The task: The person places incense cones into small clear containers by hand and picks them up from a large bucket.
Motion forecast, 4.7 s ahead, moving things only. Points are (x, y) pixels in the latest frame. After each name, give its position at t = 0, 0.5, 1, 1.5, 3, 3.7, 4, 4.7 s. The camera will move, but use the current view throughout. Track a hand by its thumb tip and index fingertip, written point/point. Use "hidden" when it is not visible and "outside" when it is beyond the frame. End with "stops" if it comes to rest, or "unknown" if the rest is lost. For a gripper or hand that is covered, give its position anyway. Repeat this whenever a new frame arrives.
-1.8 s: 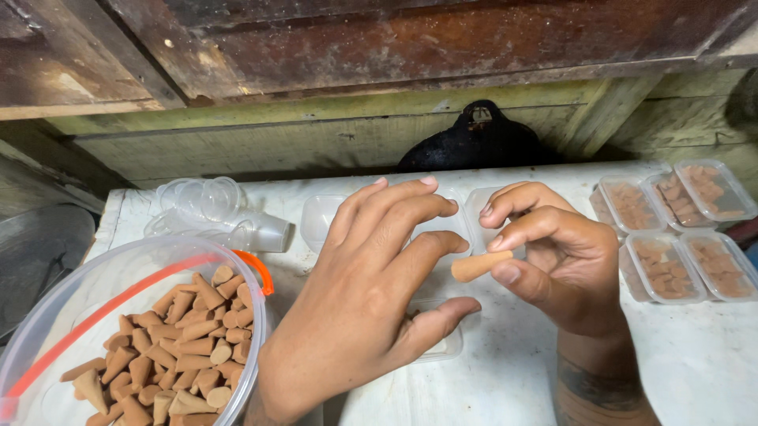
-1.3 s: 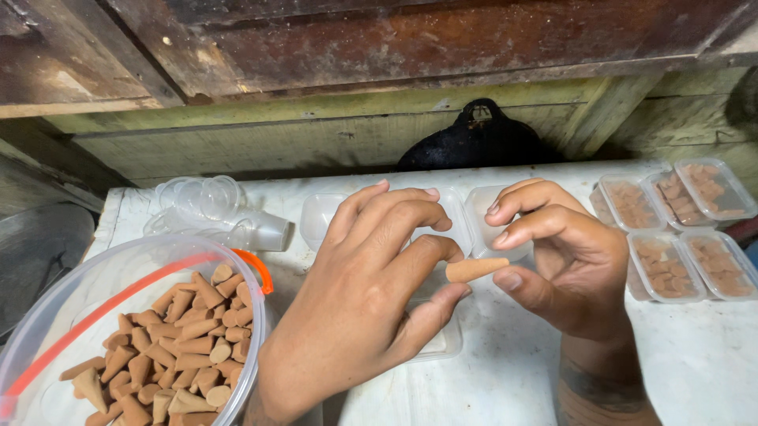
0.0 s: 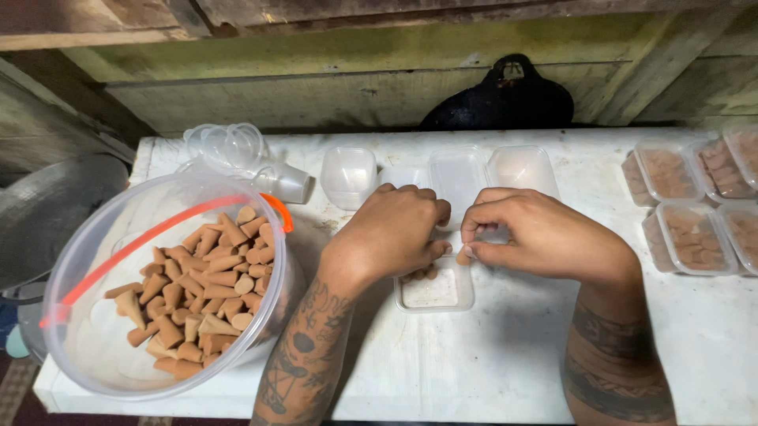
brown incense cone: (464, 256) (452, 267) (447, 260) (450, 263) (445, 270) (442, 270) hidden hidden
left hand: (443, 245)/(436, 229) (403, 259)/(404, 244) (417, 274)/(421, 242) (414, 268)/(420, 253) (417, 273)/(419, 261) stops
right hand: (468, 251)/(472, 253) (470, 271)/(467, 261) (454, 264)/(457, 257) (457, 267)/(461, 263) (445, 274)/(437, 262) (443, 278)/(433, 266) (443, 271)/(441, 266) (446, 265)/(445, 257)

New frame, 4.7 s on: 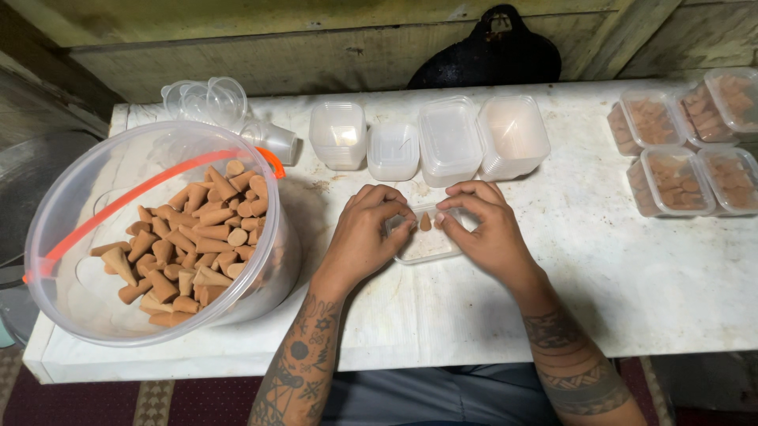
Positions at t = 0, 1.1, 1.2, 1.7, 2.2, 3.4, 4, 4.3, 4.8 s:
left hand: (411, 225)/(411, 220) (413, 218)/(399, 181) (409, 210)/(397, 182) (418, 279)/(417, 243) (120, 221)/(122, 198) (142, 224)/(160, 208) (142, 218)/(156, 205) (146, 217)/(155, 208) (138, 237)/(137, 227)
right hand: (440, 218)/(438, 210) (457, 198)/(459, 190) (460, 196)/(461, 189) (463, 197)/(464, 191) (467, 195)/(466, 191) (196, 159)/(210, 151) (206, 176)/(210, 165) (186, 167)/(197, 161) (178, 165)/(195, 164)

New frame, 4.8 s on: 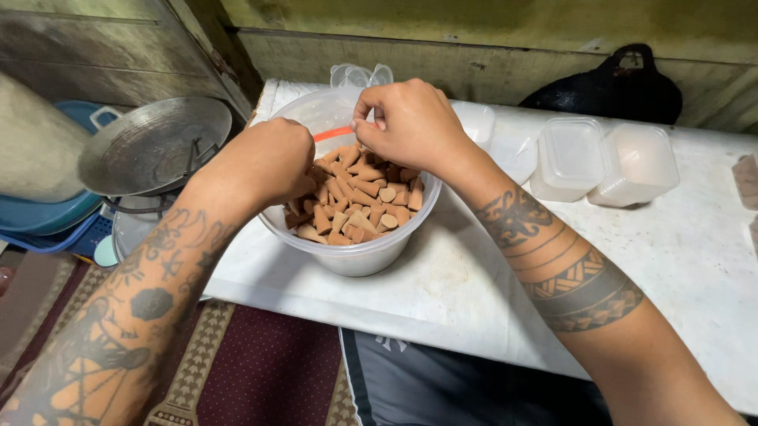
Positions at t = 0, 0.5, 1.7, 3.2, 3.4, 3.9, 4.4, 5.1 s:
brown incense cone: hidden hidden (355, 140) (531, 174) (536, 177) (547, 182) (555, 178) (555, 179)
left hand: (300, 180)/(298, 172) (306, 184)/(308, 167) (354, 155)/(352, 131) (530, 178)/(515, 163) (536, 181)/(521, 167) (549, 192)/(536, 168) (531, 184)/(527, 165) (531, 186)/(527, 166)
right hand: (358, 125)/(367, 128) (361, 125)/(367, 128) (406, 134)/(399, 124) (558, 193)/(569, 177) (553, 192)/(565, 176) (557, 190)/(563, 182) (564, 186)/(570, 180) (565, 186)/(568, 182)

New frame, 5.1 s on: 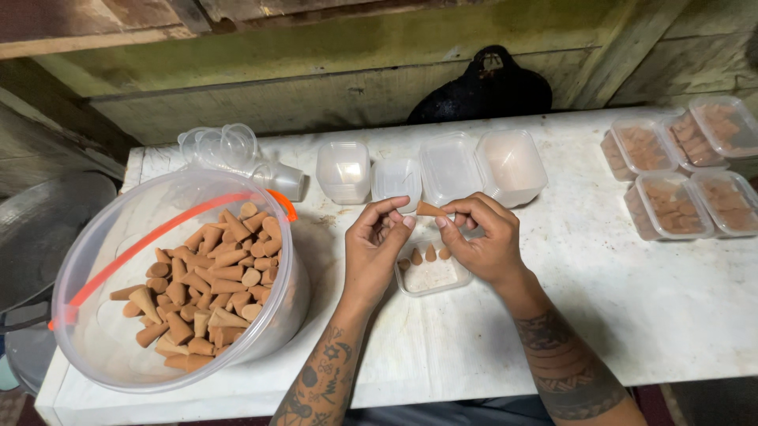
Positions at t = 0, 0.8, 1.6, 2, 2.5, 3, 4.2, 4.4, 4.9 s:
left hand: (410, 221)/(405, 199) (412, 222)/(404, 199) (414, 222)/(406, 197) (416, 222)/(410, 198) (418, 232)/(406, 195) (422, 230)/(422, 211) (417, 220)/(416, 209) stops
right hand: (440, 215)/(444, 210) (447, 214)/(445, 216) (446, 214)/(448, 228) (445, 215)/(449, 232) (447, 214)/(449, 233) (446, 217)/(449, 232) (441, 223)/(444, 210) stops

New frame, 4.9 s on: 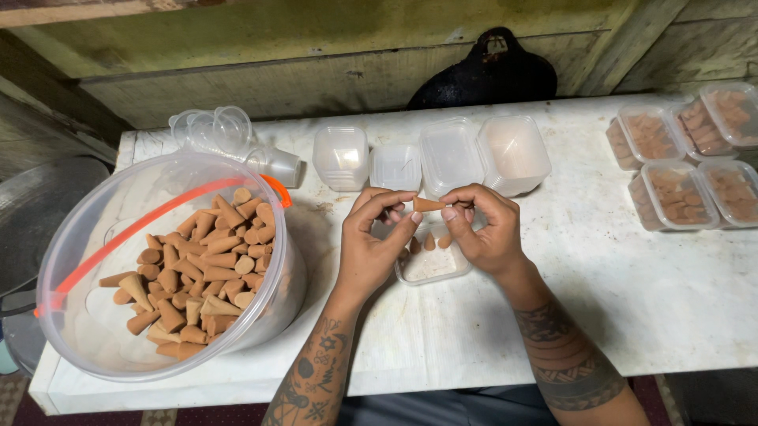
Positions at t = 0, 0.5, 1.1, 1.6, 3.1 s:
brown incense cone: (428, 205) (429, 207) (434, 205) (434, 207) (412, 214)
left hand: (419, 215)/(413, 192) (422, 218)/(415, 196) (421, 218)/(413, 192) (424, 221)/(418, 195) (406, 226)/(415, 207)
right hand: (446, 207)/(445, 203) (445, 207)/(449, 207) (449, 204)/(453, 203) (449, 204)/(452, 202) (465, 197)/(450, 200)

